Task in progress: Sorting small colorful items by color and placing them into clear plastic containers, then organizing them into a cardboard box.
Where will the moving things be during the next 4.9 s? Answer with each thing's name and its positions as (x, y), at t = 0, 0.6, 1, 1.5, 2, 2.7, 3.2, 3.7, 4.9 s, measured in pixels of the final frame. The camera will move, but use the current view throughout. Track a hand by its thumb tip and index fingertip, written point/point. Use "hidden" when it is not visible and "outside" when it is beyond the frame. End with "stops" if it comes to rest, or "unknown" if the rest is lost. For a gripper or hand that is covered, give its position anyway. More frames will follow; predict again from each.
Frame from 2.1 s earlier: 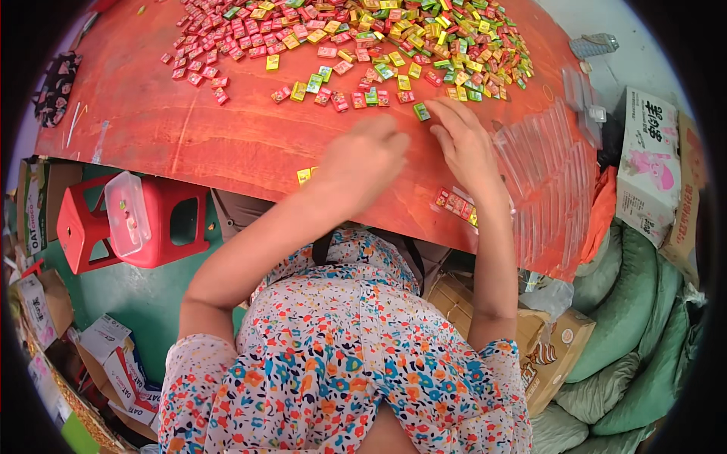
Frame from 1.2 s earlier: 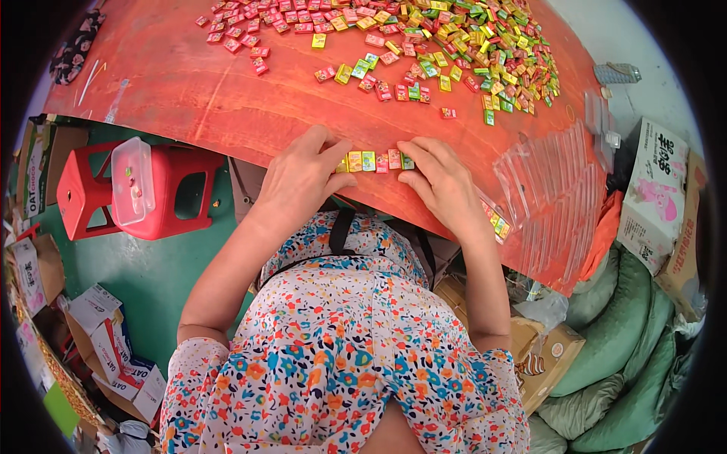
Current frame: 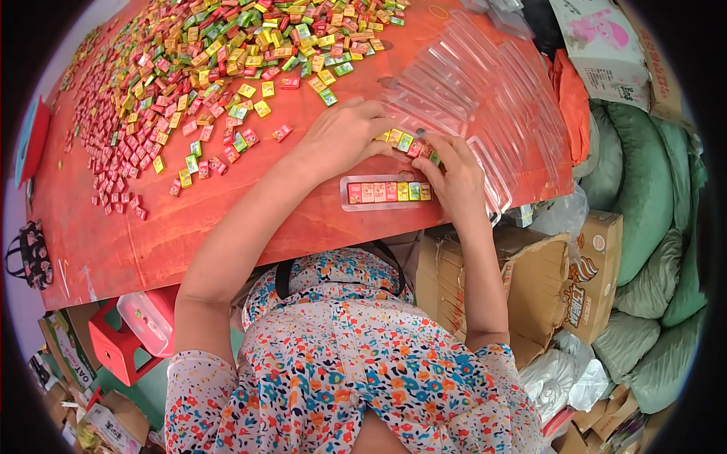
clear plastic tray: (403, 144) (394, 143) (383, 145) (391, 156) (394, 157) (390, 157) (397, 159) (389, 159) (350, 195)
row of colorful candies: (403, 142) (393, 141) (382, 143) (391, 156) (395, 157) (390, 156) (409, 161) (411, 162) (389, 172)
left hand: (385, 148)/(391, 124) (387, 206)/(381, 133) (366, 177)/(378, 151) (355, 157)/(355, 147) (368, 162)/(373, 149) (417, 174)/(421, 154) (388, 180)/(399, 155) (406, 210)/(410, 160) (259, 215)/(227, 177)
right hand: (417, 160)/(429, 138) (386, 193)/(405, 144) (387, 191)/(394, 152) (433, 174)/(438, 160) (426, 179)/(431, 163) (450, 179)/(454, 164) (433, 177)/(430, 163) (437, 184)/(429, 165) (283, 174)/(258, 158)

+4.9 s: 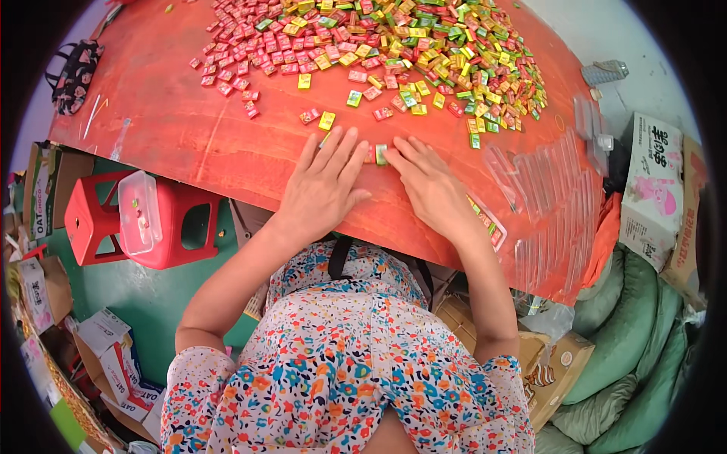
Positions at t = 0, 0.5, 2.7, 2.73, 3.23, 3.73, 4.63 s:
row of colorful candies: (376, 154) (374, 171) (402, 181) stops
left hand: (362, 190)/(361, 141) (349, 178)/(350, 142) (390, 195)/(381, 179) (390, 195)/(382, 176) (383, 140)/(402, 122) (372, 190)/(366, 176) (352, 186)/(361, 167)
right hand: (407, 172)/(396, 145) (408, 180)/(401, 157) (417, 197)/(415, 174) (417, 196)/(415, 173) (443, 159)/(440, 138) (417, 195)/(427, 169) (440, 179)/(443, 163)

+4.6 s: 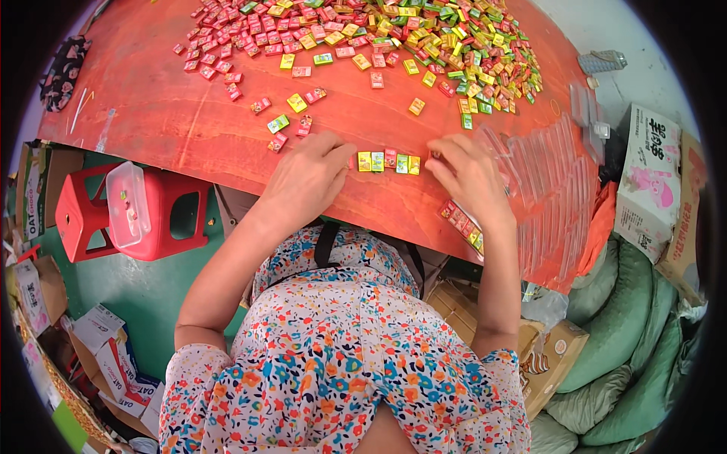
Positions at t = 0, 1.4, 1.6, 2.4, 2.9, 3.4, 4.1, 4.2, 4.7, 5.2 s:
clear plastic tray: (490, 208) (490, 208) (490, 208) (490, 208) (490, 208) (480, 208) (454, 213) stops
clear plastic tray: (495, 158) (495, 158) (495, 158) (491, 159) (490, 167) (481, 171) (485, 180) stops
clear plastic tray: hidden hidden hidden (519, 172) (519, 172) (519, 172) (510, 157) (507, 156) (518, 163) (518, 163)
row of colorful candies: (488, 206) (488, 206) (488, 206) (488, 206) (488, 206) (479, 208) (454, 213) stops
row of colorful candies: (390, 161) (390, 163) (451, 165) (492, 159) (491, 166) (481, 171) (486, 182) stops
left hand: (339, 168)/(348, 148) (372, 172)/(376, 147) (431, 166)/(441, 148) (460, 176)/(488, 135) (457, 206)/(483, 153) (441, 247)/(476, 191) (444, 247)/(471, 189) (444, 247)/(472, 190) (396, 121)/(404, 93) (403, 115)/(407, 94)
right hand: (431, 161)/(434, 145) (405, 179)/(409, 157) (457, 184)/(467, 166) (488, 186)/(506, 168) (476, 200)/(495, 170) (458, 235)/(475, 205) (489, 175)/(495, 157) (489, 176)/(494, 158) (462, 132)/(469, 117) (429, 121)/(432, 102)

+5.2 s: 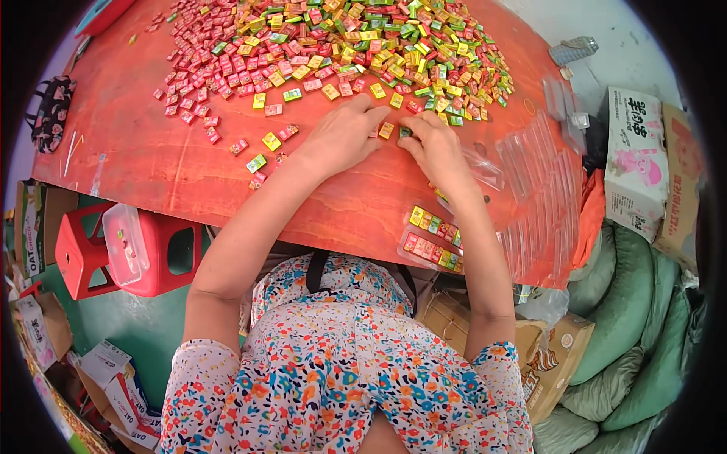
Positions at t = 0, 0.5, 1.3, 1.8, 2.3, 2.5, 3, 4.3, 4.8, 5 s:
row of colorful candies: (387, 131) (374, 136) (382, 141) (374, 141) (373, 141) (369, 141) hidden (355, 141) (469, 158) (465, 160)
left hand: (376, 139)/(378, 118) (371, 146)/(368, 129) (375, 136)/(372, 115) (371, 100)/(366, 91) (339, 150)/(336, 138) (337, 155)/(333, 140) (255, 173)/(255, 154) (344, 157)/(347, 131) (457, 161)/(461, 146) (455, 164)/(460, 149)
right hand: (402, 141)/(403, 122) (412, 111)/(411, 98) (405, 121)/(404, 104) (406, 125)/(403, 110) (427, 139)/(429, 121) (449, 124)/(450, 112) (361, 135)/(357, 124) (376, 152)/(375, 128) (477, 171)/(482, 156) (478, 175)/(482, 156)

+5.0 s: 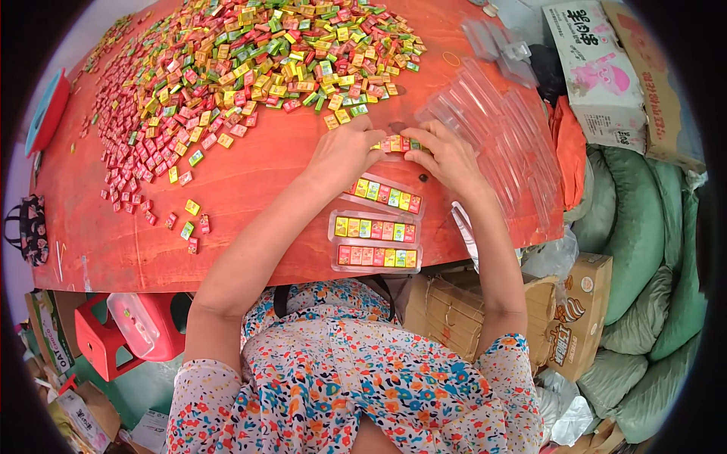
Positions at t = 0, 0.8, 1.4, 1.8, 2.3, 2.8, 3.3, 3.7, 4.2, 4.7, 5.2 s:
clear plastic tray of candies: (377, 258) (377, 258) (377, 258) (377, 258) (377, 258) (377, 258) (377, 258) (377, 255) (376, 228) (383, 214) (380, 197)
clear plastic tray: (375, 229) (375, 229) (375, 229) (375, 229) (375, 229) (375, 229) (375, 229) (375, 229) (377, 222) (382, 218) (379, 199)
clear plastic tray: (395, 143) (389, 145) (381, 145) (380, 146) (394, 148) stops
row of colorful candies: (394, 143) (390, 148) (379, 145) (379, 146) (394, 148) stops
left hand: (378, 153)/(380, 136) (388, 197)/(384, 135) (357, 147)/(365, 121) (352, 152)/(351, 142) (359, 151)/(362, 138) (369, 160)/(368, 148) (352, 157)/(347, 141) (332, 249)/(309, 244) (338, 225)/(323, 221) (351, 204)/(337, 200) (351, 182)/(337, 171)
right hand: (410, 154)/(408, 132) (393, 183)/(399, 138) unknown

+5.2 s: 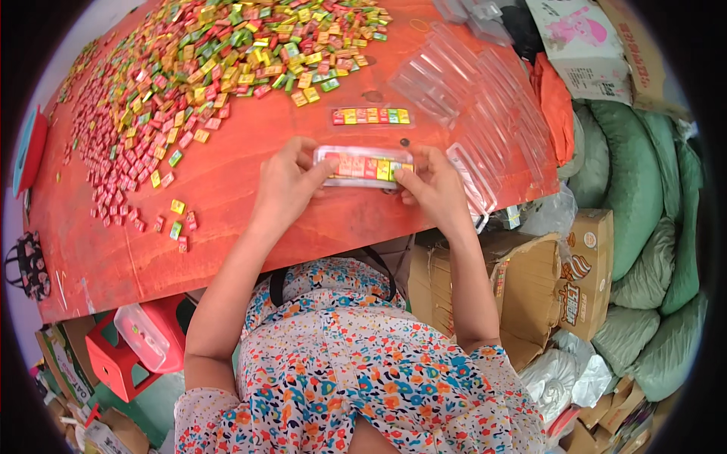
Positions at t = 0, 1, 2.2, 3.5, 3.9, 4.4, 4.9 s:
clear plastic tray of candies: (363, 168) (420, 140) (509, 302) (495, 287) (488, 280) (492, 288) (494, 280)
clear plastic tray: (363, 171) (422, 145) (515, 302) (494, 285) stops
clear plastic tray: (363, 175) (417, 148) (507, 302) (493, 288) (488, 280) (492, 288) (493, 281)
clear plastic tray: (371, 117) (420, 152) (512, 302) (492, 286) stops
left hand: (332, 156)/(317, 148) (389, 124)/(377, 119) (457, 277)/(478, 272) (516, 190)/(536, 189) (517, 190)/(529, 186) (521, 192)/(531, 188) (522, 196)/(526, 189)
right hand: (399, 167)/(410, 148) (450, 140)/(446, 137) (509, 315)/(506, 313) (499, 293)/(497, 294) (494, 289)/(491, 298) (491, 296)/(493, 301) (490, 292)/(490, 295)

